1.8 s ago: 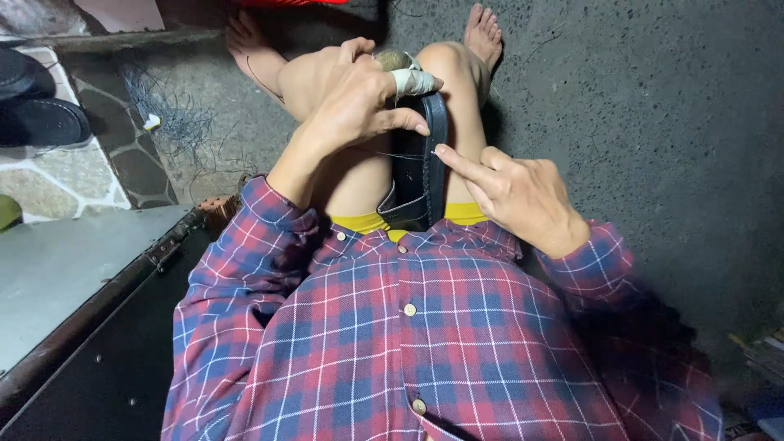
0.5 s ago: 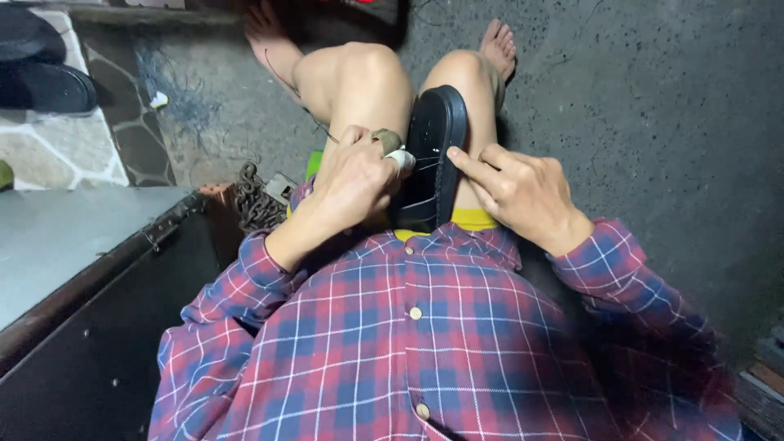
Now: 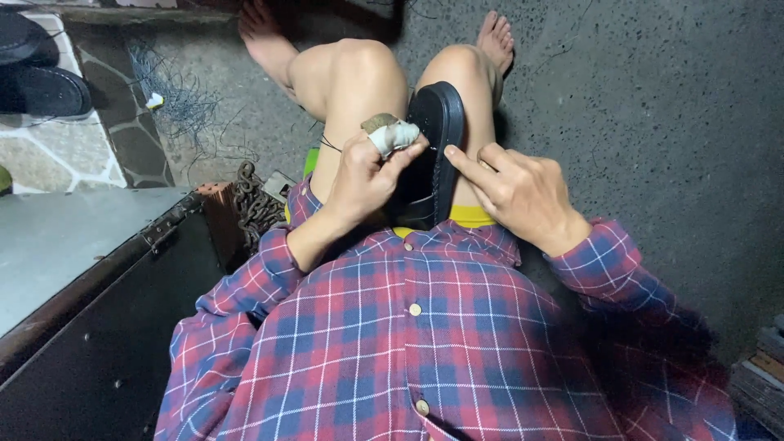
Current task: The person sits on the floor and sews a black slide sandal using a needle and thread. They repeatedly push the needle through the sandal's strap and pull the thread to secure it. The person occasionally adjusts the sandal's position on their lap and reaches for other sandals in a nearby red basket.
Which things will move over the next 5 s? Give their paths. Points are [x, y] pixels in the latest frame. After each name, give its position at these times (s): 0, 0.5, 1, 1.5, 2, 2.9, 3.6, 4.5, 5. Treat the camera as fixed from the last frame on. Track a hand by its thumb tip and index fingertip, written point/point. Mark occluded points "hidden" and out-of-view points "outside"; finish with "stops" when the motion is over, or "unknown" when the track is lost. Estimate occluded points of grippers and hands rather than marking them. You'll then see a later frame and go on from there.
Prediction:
wooden-handled sewing awl: [446, 151] [448, 151] [447, 150] [452, 153] [511, 175] hidden [490, 163] [509, 164] hidden
black thread: [328, 143] [414, 178] [332, 153] [332, 151] [363, 138] [351, 141] [345, 135] [346, 76] [379, 133]
left hand: [420, 150]/[423, 141] [362, 203]/[361, 192] [418, 151]/[429, 132] [424, 165]/[424, 132] [424, 174]/[425, 154] [419, 168]/[420, 170] [432, 162]/[433, 154] [449, 128]/[457, 132] [186, 83]/[171, 87]
right hand: [468, 174]/[448, 157] [470, 174]/[448, 156] [472, 175]/[450, 156] [483, 179]/[455, 158] [487, 190]/[483, 164] [503, 179]/[487, 169] [467, 165]/[473, 163] [473, 175]/[471, 170] [512, 179]/[500, 141]

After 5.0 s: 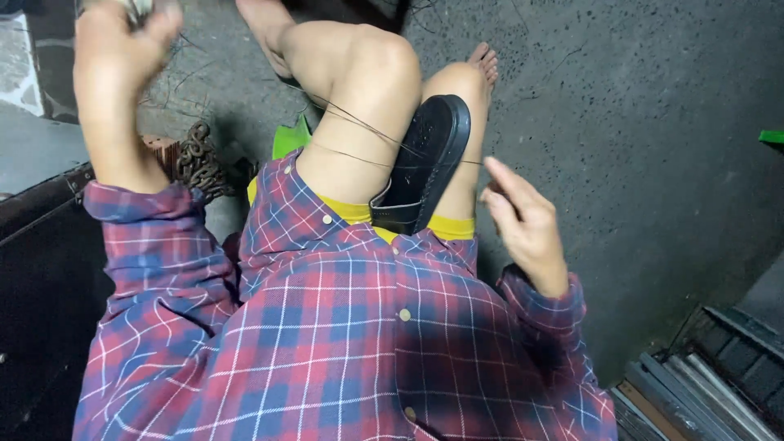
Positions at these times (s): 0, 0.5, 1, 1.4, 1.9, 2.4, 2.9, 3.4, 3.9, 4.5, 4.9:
black slide sandal: [425, 164] [422, 172] [422, 174] [419, 174] [429, 167] [429, 166] [432, 172] [433, 166] [434, 150] [431, 161] [429, 164]
wooden-handled sewing awl: hidden hidden hidden hidden [442, 153] [470, 170] [497, 188] [550, 218] [473, 202] hidden hidden
black thread: [361, 125] [322, 92] [322, 92] [322, 92] [335, 121] [339, 108] [466, 170] [464, 176] [345, 134] [336, 126] [460, 176]
left hand: [159, 11]/[138, 10] [440, 160]/[458, 113] [441, 187]/[467, 104] [447, 177]/[429, 133] [424, 181]/[403, 180] [430, 154]/[427, 145] [431, 146]/[447, 112] [428, 173]/[423, 165] [444, 174]/[426, 178] [419, 157]/[420, 164] [413, 155]/[414, 167]
right hand: [493, 197]/[490, 160] [475, 187]/[455, 158] [483, 185]/[457, 153] [466, 172]/[447, 157] [463, 177]/[452, 162] [468, 179]/[448, 158] [533, 222]/[505, 185] [507, 210]/[523, 182] [435, 192]/[442, 195] [461, 193]/[449, 183] [477, 198]/[471, 187]

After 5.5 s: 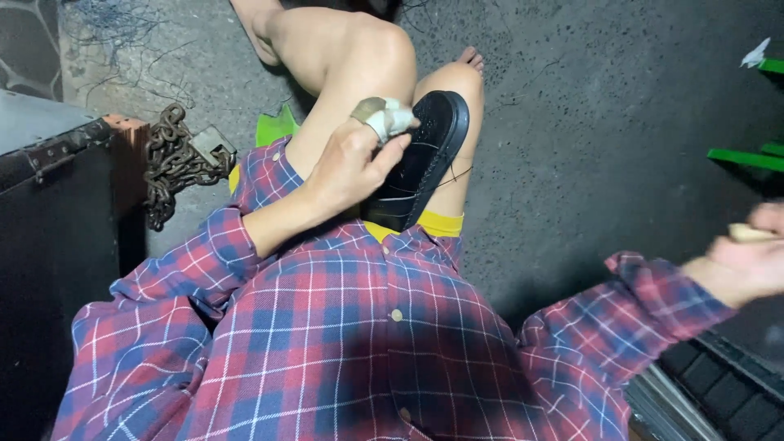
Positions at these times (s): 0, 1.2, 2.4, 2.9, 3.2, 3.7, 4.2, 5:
wooden-handled sewing awl: hidden [483, 161] [462, 169] hidden hidden hidden hidden [444, 140]
black thread: hidden [478, 117] [359, 113] [338, 93] stops
left hand: [408, 132]/[415, 119] [455, 1]/[463, 9] outside [435, 178]/[449, 90] [441, 179]/[447, 95] [445, 172]/[446, 94] [446, 170]/[430, 109] [414, 151]/[399, 155]

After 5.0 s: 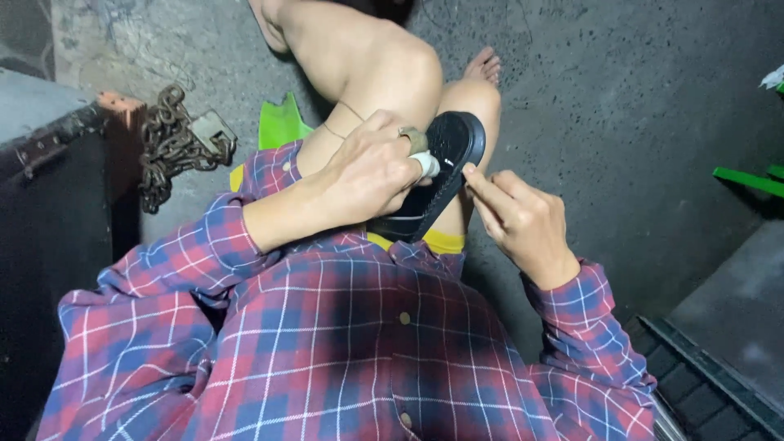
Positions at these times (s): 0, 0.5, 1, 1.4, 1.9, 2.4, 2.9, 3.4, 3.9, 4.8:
wooden-handled sewing awl: [458, 165] [484, 189] [508, 211] [513, 219] [482, 225] [489, 211] [496, 196] [503, 182] [509, 179] hidden
black thread: [348, 110] [347, 128] [484, 193] [377, 119] [374, 118] [370, 116] [366, 111] [348, 105] [378, 64] [350, 60]
left hand: [426, 176]/[410, 177] [431, 172]/[431, 172] [431, 150]/[473, 122] [444, 189]/[433, 187] [453, 186]/[424, 186] [442, 166]/[433, 181] [421, 161]/[442, 150] [446, 162]/[452, 152] [552, 26]/[546, 41] unknown
right hand: [478, 190]/[468, 176] [479, 192]/[469, 177] [543, 247]/[515, 205] [479, 206]/[486, 198] [450, 214]/[454, 220] [487, 210]/[473, 202] [529, 187]/[557, 152] [471, 184]/[483, 171] [469, 179]/[472, 184] [500, 204]/[487, 172]

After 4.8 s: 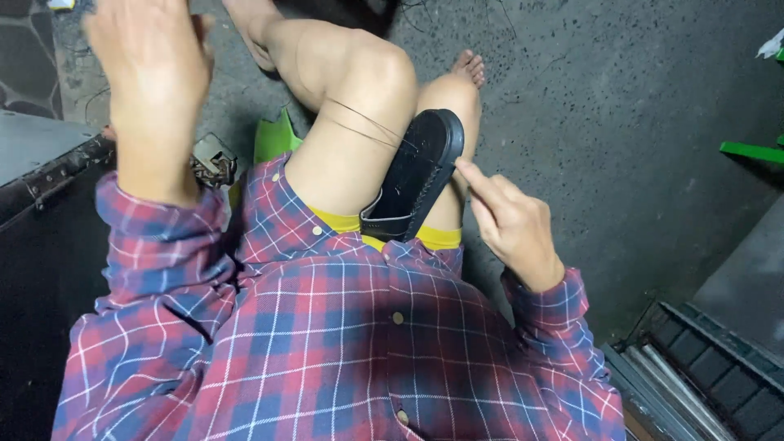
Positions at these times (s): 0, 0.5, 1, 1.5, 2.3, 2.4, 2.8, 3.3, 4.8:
wooden-handled sewing awl: hidden hidden hidden hidden hidden hidden [512, 179] [508, 200] hidden
black thread: [322, 68] [307, 67] [307, 67] [307, 67] [323, 114] [323, 115] [326, 112] [346, 113] [498, 133]
right hand: [481, 193]/[463, 163] [481, 187]/[456, 158] [475, 177]/[451, 155] [457, 165]/[443, 151] [457, 179]/[450, 165] [459, 179]/[450, 165] [541, 210]/[505, 177] [475, 186]/[478, 177] [607, 137]/[604, 107]

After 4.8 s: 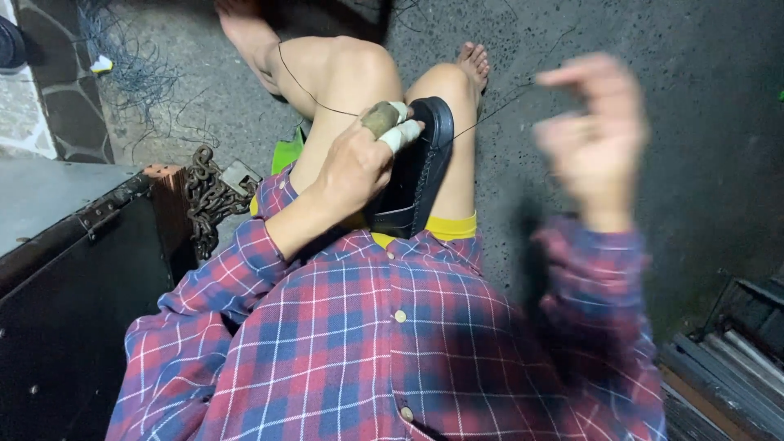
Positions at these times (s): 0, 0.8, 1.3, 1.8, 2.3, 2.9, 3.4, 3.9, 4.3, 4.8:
black slide sandal: [414, 169] [410, 163] [426, 183] [423, 209] [401, 192] [409, 189] [412, 172] [405, 174] [405, 174] [415, 157]
wooden-handled sewing awl: hidden [480, 134] [474, 131] [500, 187] [488, 187] [456, 170] [478, 169] hidden hidden hidden
black thread: [490, 114] [468, 92] [367, 119] [278, 142] [283, 137] [290, 131] [312, 118] [334, 105] [350, 158] [310, 95]
left hand: [397, 144]/[421, 122] outside outside [253, 192]/[258, 159] [318, 234]/[335, 221] [214, 190]/[215, 157] [300, 204]/[292, 185] [295, 83]/[286, 72] [309, 159]/[308, 120] [414, 189]/[418, 117]
right hand: [603, 98]/[596, 69] [441, 146]/[447, 151] [437, 131]/[449, 98] [483, 180]/[495, 145] [476, 183]/[488, 154] [439, 171]/[447, 140] [446, 182]/[453, 141] [476, 198]/[481, 159] [453, 199]/[437, 176] [452, 198]/[436, 174]

